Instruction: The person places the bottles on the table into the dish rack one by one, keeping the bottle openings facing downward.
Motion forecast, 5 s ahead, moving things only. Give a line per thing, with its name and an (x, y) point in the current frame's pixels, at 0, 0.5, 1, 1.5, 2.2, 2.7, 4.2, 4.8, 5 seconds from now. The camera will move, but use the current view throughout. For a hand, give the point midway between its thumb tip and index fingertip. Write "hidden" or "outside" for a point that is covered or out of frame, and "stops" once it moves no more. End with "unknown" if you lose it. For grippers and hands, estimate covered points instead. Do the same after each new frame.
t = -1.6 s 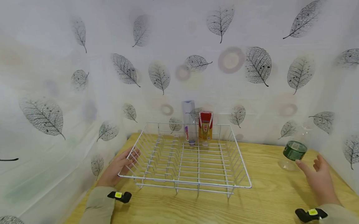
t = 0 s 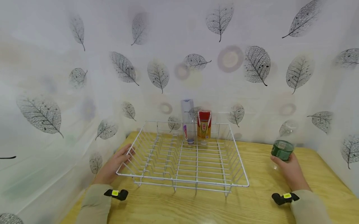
clear plastic bottle with green label: (282, 149) (272, 142) (255, 137) (234, 141) (213, 155) (206, 160) (200, 154) (202, 149) (207, 152)
left hand: (129, 150) (131, 140) (145, 139) (164, 143) (189, 152) (201, 161) (195, 157) (200, 154) (206, 158)
right hand: (276, 151) (267, 143) (252, 141) (236, 146) (218, 157) (209, 161) (214, 147) (226, 135) (225, 138)

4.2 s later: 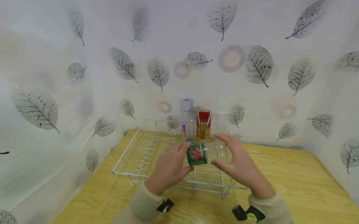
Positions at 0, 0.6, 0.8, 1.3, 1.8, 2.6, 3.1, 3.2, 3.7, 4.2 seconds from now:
clear plastic bottle with green label: (199, 154) (201, 149) (206, 153) (210, 156) (210, 156) (219, 154) (222, 152) stops
left hand: (193, 157) (199, 155) (205, 159) (210, 161) (210, 161) (194, 156) (176, 151) (171, 149) (141, 146) (128, 148)
right hand: (213, 148) (226, 136) (225, 139) (219, 143) (216, 143) (223, 136) (226, 136) stops

